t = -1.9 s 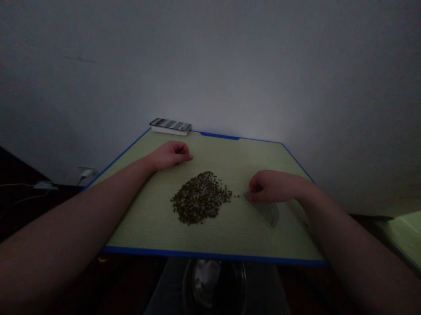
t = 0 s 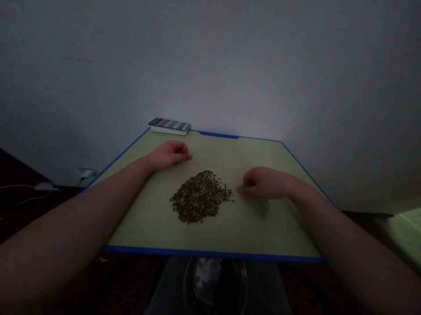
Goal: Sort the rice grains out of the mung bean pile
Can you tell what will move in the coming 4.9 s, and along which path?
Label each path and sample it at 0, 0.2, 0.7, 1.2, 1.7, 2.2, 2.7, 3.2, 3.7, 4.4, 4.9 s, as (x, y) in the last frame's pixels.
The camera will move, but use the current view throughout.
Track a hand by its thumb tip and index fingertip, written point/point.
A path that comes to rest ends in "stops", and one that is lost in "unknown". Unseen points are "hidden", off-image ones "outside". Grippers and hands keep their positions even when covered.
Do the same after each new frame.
clear plastic protractor: (255, 201) (262, 198) (256, 191) (258, 198) (247, 193) (265, 184) (242, 176) (227, 175) (247, 196) (255, 208) (260, 213)
right hand: (242, 192)/(251, 194) (250, 188)/(259, 191) (246, 183)/(252, 185) (246, 192)/(252, 193) (236, 187)/(242, 188) (256, 176)/(267, 182) (236, 172)/(236, 167) (228, 171)/(218, 169) (243, 189)/(231, 186) (251, 200)/(242, 199) (254, 206)/(246, 207)

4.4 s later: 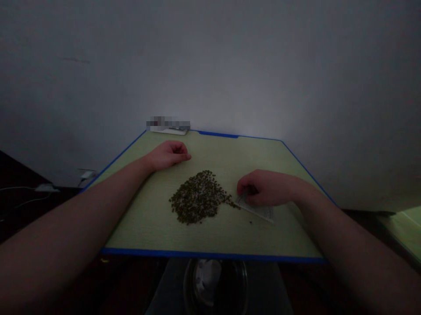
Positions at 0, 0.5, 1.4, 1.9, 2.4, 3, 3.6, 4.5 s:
clear plastic protractor: (256, 208) (261, 213) (263, 213) (258, 216) (263, 210) (254, 202) (252, 199) (255, 210)
right hand: (251, 200)/(242, 199) (255, 206)/(246, 207) (255, 205)/(248, 205) (251, 207)/(244, 206) (257, 200)/(253, 199) (249, 198)/(238, 198) (247, 197)/(236, 198) (250, 205)/(239, 205)

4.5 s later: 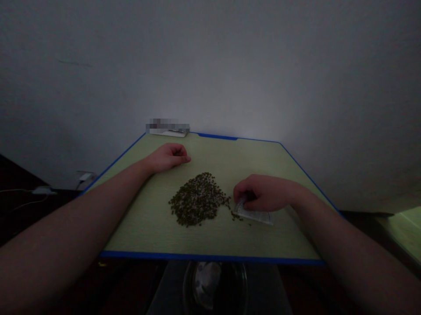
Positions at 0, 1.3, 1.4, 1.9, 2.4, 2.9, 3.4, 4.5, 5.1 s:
clear plastic protractor: (255, 212) (256, 209) (255, 208) (253, 209) (254, 207) (259, 212) (252, 206) (259, 207) (274, 187)
right hand: (249, 207)/(238, 207) (248, 201)/(241, 200) (248, 200)/(241, 200) (245, 202)/(235, 200) (248, 199)/(239, 198) (250, 203)/(242, 204) (247, 198)/(239, 198) (255, 198)/(248, 197) (271, 181)/(267, 180)

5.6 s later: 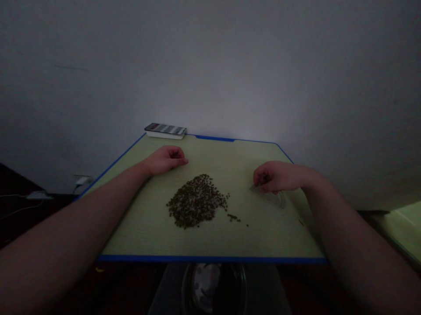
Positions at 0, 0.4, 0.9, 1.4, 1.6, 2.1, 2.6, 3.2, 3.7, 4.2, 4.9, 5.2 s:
clear plastic protractor: (270, 194) (244, 186) (248, 188) (250, 192) (248, 196) (252, 205) (252, 179) (245, 179) (246, 180) (249, 179) (230, 182) (235, 187)
left hand: (188, 163)/(181, 163) (189, 163)/(182, 163) (189, 163)/(181, 162) (189, 163)/(182, 163) (189, 163)/(181, 162) (189, 163)/(181, 162) (189, 163)/(181, 162) (182, 151)/(175, 135) (179, 143)/(164, 127) (179, 158)/(177, 157) stops
right hand: (262, 191)/(259, 189) (238, 184)/(230, 183) (241, 188)/(233, 187) (242, 190)/(237, 190) (241, 192)/(235, 192) (242, 196)/(238, 197) (245, 172)/(243, 170) (243, 172)/(241, 169) (244, 172)/(241, 169) (243, 172)/(239, 169) (231, 180)/(220, 176) (235, 184)/(225, 183)

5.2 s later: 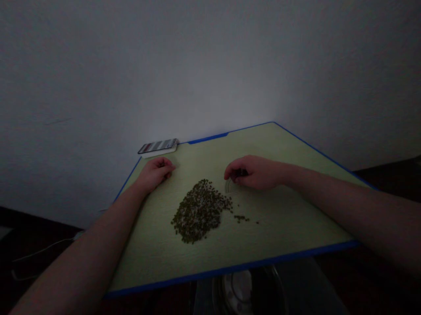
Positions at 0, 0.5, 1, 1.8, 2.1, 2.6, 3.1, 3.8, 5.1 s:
clear plastic protractor: (238, 184) (240, 187) (243, 189) (239, 196) (240, 196) (242, 201) (256, 223) (264, 251) (243, 180)
small cluster of mung beans: (241, 218) (241, 218) (241, 218) (241, 218) (241, 218) (240, 217) (246, 236) hidden hidden
left hand: (176, 168)/(172, 169) (176, 168)/(171, 169) (176, 168)/(170, 170) (184, 170)/(178, 174) stops
right hand: (237, 180)/(226, 182) (239, 182)/(228, 184) (244, 184)/(230, 187) (242, 190)/(228, 193) (243, 192)/(229, 192) (243, 197)/(228, 198) (253, 218)/(244, 218) (261, 249)/(251, 247) (239, 175)/(232, 168)

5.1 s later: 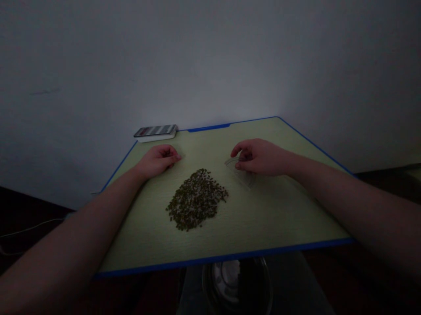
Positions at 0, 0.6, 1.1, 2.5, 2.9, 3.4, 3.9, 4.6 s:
clear plastic protractor: (242, 172) (228, 163) (211, 169) (229, 199) (235, 182) (236, 189) (248, 199) (257, 206)
right hand: (238, 167)/(232, 160) (234, 164)/(227, 158) (219, 165)/(210, 163) (237, 199)/(223, 197) (237, 180)/(226, 175) (238, 187)/(226, 183) (249, 196)/(240, 194) (259, 202)/(253, 198)

